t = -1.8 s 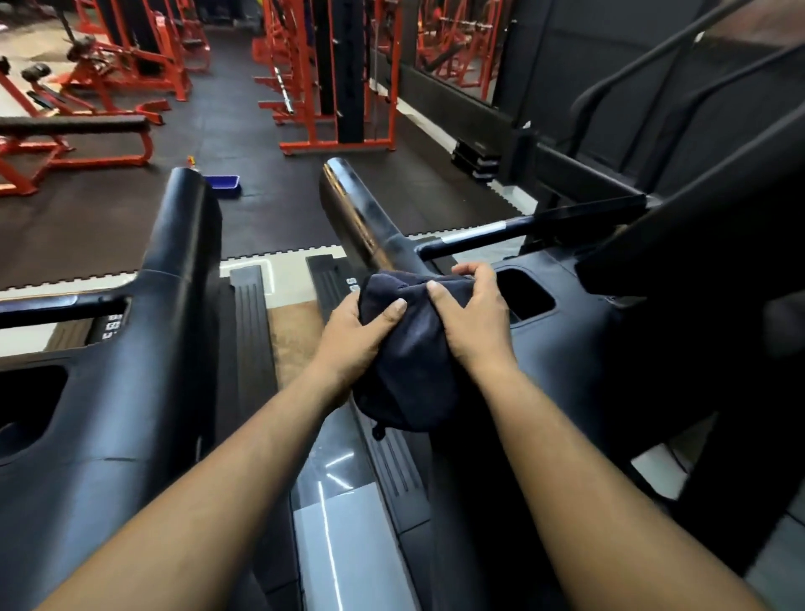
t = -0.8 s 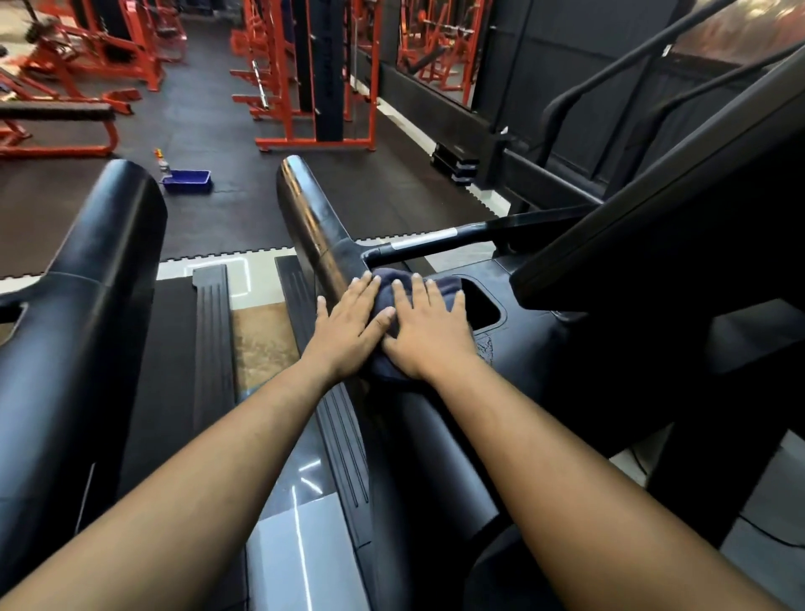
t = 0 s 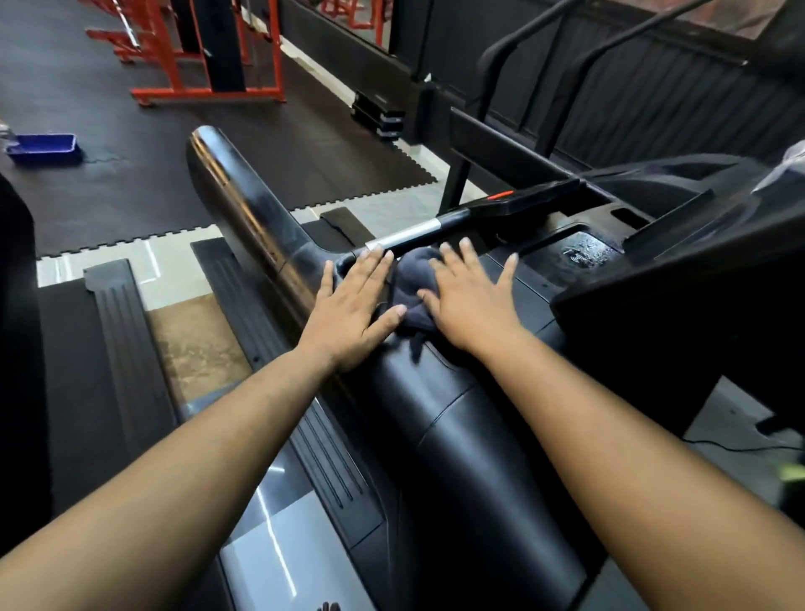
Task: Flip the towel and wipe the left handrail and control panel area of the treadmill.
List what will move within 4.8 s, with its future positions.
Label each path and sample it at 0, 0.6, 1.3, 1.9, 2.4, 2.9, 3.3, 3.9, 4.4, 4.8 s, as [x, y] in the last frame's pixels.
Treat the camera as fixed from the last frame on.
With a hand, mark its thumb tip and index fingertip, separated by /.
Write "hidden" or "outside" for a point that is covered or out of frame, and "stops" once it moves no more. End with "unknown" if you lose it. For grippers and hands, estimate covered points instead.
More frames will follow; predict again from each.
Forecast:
dark grey and purple towel: [421, 292] [430, 339] [471, 289] [488, 322] [468, 335] [479, 326] [489, 298] [473, 277] [463, 271] [462, 302]
left hand: [398, 305]/[386, 253] [418, 316]/[419, 264] [429, 318]/[426, 255] [430, 311]/[423, 245] [429, 310]/[426, 247] [432, 320]/[431, 255] [437, 308]/[449, 245] [425, 284]/[457, 237] [423, 273]/[464, 242] [368, 285]/[452, 264]
right hand: [425, 287]/[436, 258] [424, 336]/[443, 319] [465, 302]/[484, 253] [430, 329]/[439, 329] [445, 356]/[465, 322] [456, 348]/[479, 312] [477, 316]/[510, 281] [470, 270]/[496, 254] [458, 261]/[482, 255] [461, 289]/[484, 310]

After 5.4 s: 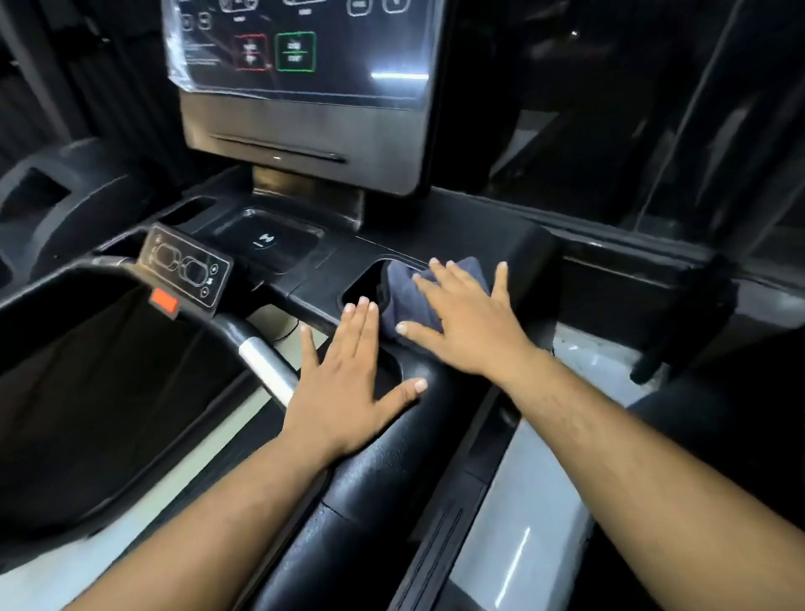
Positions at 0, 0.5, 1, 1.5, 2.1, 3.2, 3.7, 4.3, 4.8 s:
dark grey and purple towel: [425, 295] [453, 343] [483, 304] [461, 314] [431, 368] [473, 318] [456, 347] [377, 489] [362, 508]
left hand: [421, 380]/[370, 302] [424, 477]/[380, 361] [429, 472]/[385, 357] [428, 471]/[380, 353] [420, 465]/[370, 349] [423, 467]/[382, 354] [406, 467]/[367, 356] outside/[312, 462] outside/[283, 477]
right hand: [402, 321]/[419, 276] [435, 349]/[492, 303] [465, 300]/[501, 277] [443, 314]/[478, 282] [380, 390]/[406, 343] [437, 318]/[475, 283] [410, 351]/[448, 311] [311, 518]/[355, 449] [298, 537]/[343, 462]

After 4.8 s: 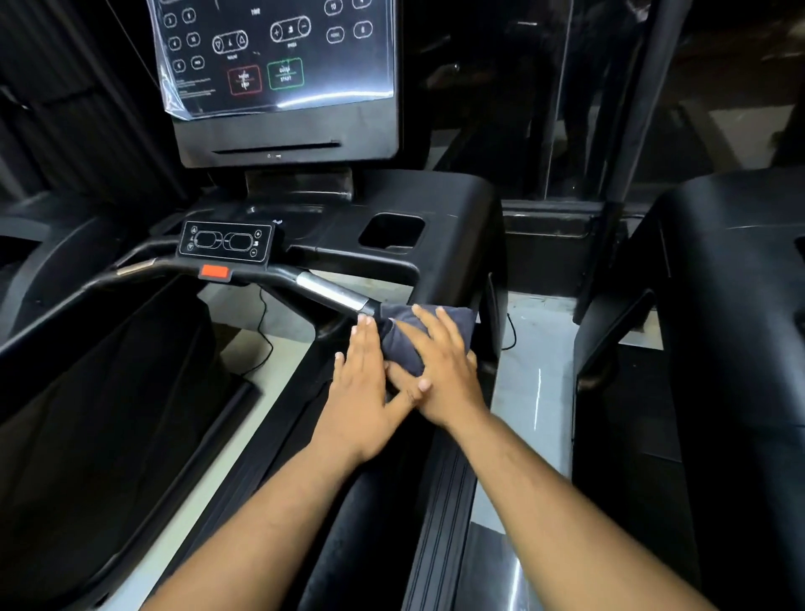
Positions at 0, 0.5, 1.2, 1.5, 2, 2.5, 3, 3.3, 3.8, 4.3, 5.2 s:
dark grey and purple towel: [423, 338] [423, 333] [405, 404] [413, 370] [415, 377] [401, 382] [380, 476] [372, 461] [323, 591] outside outside
left hand: [430, 383]/[372, 318] [426, 415]/[368, 339] [404, 491]/[344, 391] [411, 490]/[352, 386] [409, 488]/[350, 385] [397, 499]/[332, 396] outside/[301, 480] outside/[269, 535] outside outside outside
right hand: [386, 363]/[401, 318] [388, 350]/[405, 304] [360, 432]/[385, 373] [385, 377]/[418, 333] [381, 396]/[405, 351] [357, 404]/[376, 351] [319, 511]/[349, 437] [331, 477]/[364, 416] outside/[291, 542] outside outside

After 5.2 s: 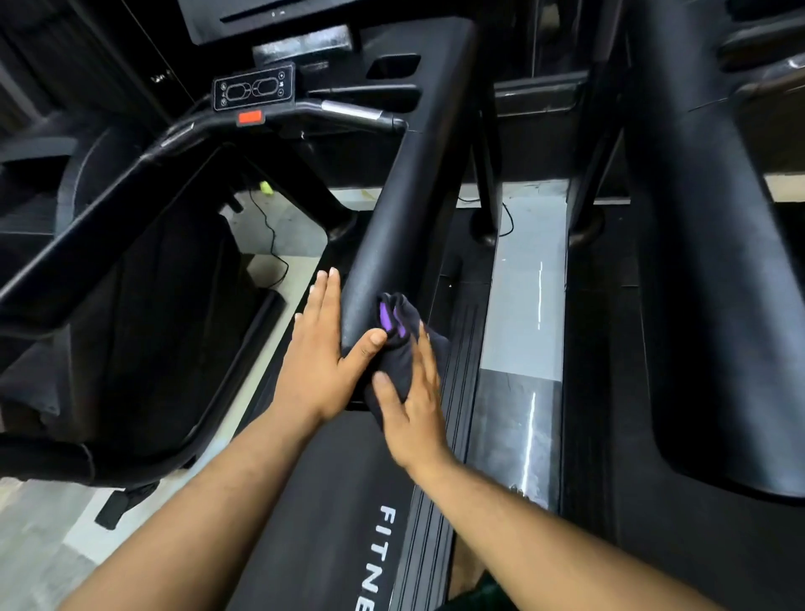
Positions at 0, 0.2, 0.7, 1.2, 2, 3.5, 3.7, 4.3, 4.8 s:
dark grey and purple towel: [405, 346] [410, 339] [376, 346] [382, 318] [422, 278] [441, 135] [453, 185] [360, 351] [205, 536]
left hand: [381, 328]/[331, 270] [377, 329]/[328, 272] [298, 297]/[298, 273] [334, 311]/[303, 270] [376, 320]/[336, 267] [436, 168]/[389, 145] [430, 181]/[383, 157] [340, 386]/[299, 335] [171, 506]/[192, 462]
right hand: [378, 368]/[405, 318] [391, 357]/[427, 331] [336, 372]/[359, 323] [342, 353]/[352, 298] [404, 292]/[434, 272] [431, 137]/[450, 123] [442, 190]/[455, 187] [339, 382]/[356, 331] [185, 550]/[223, 433]

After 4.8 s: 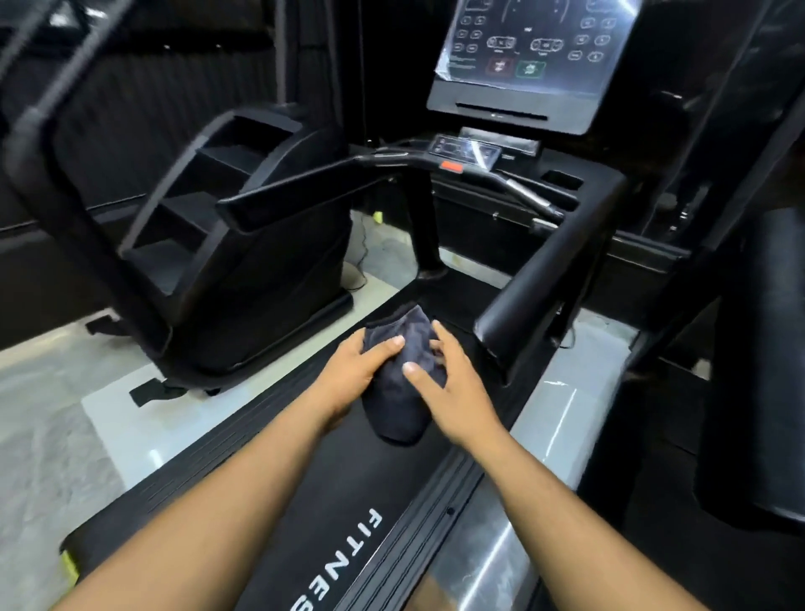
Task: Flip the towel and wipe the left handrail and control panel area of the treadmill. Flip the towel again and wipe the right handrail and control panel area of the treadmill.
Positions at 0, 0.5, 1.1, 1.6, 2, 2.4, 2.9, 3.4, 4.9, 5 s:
dark grey and purple towel: [401, 373] [334, 356] [278, 300] [244, 224] [297, 188] [325, 207] [341, 191] [382, 209] [436, 191] [445, 176]
left hand: [404, 341]/[404, 332] [328, 322]/[314, 327] [265, 297]/[247, 293] [231, 201]/[239, 209] [285, 166]/[268, 170] [316, 147]/[310, 153] [351, 165]/[353, 172] [401, 173]/[392, 183] [468, 175]/[476, 175] [475, 161]/[482, 156]
right hand: [405, 366]/[433, 324] [348, 330]/[359, 331] [286, 272]/[297, 271] [265, 211]/[268, 189] [307, 178]/[329, 174] [371, 212]/[386, 210] [383, 175]/[379, 184] [424, 204]/[412, 213] [451, 203]/[461, 210] [452, 185]/[462, 187]

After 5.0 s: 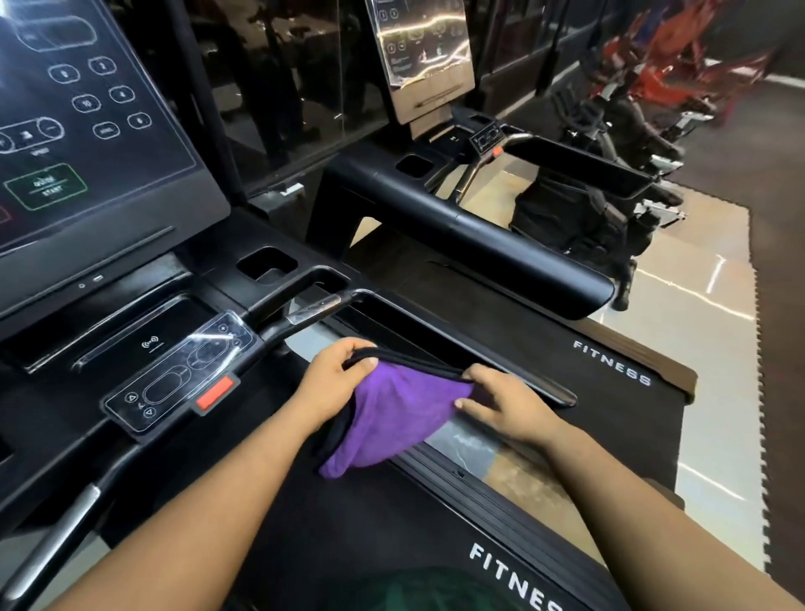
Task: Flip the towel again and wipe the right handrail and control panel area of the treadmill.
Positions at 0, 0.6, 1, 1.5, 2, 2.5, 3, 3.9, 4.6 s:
dark grey and purple towel: [387, 409] [427, 419] [451, 421] [513, 368] [497, 367] [486, 368] [441, 338] [407, 319] [461, 351]
left hand: [371, 362]/[376, 350] [398, 396]/[390, 386] [422, 417]/[409, 404] [487, 358]/[481, 354] [447, 367]/[439, 323] [419, 363]/[415, 314] [367, 331]/[382, 294] [350, 319]/[364, 288] [383, 341]/[391, 296]
right hand: [457, 399]/[460, 387] [459, 406]/[462, 410] [471, 424]/[481, 393] [524, 348]/[546, 325] [506, 391]/[484, 347] [490, 397]/[466, 381] [442, 352]/[430, 316] [406, 349]/[387, 335] [459, 362]/[455, 325]

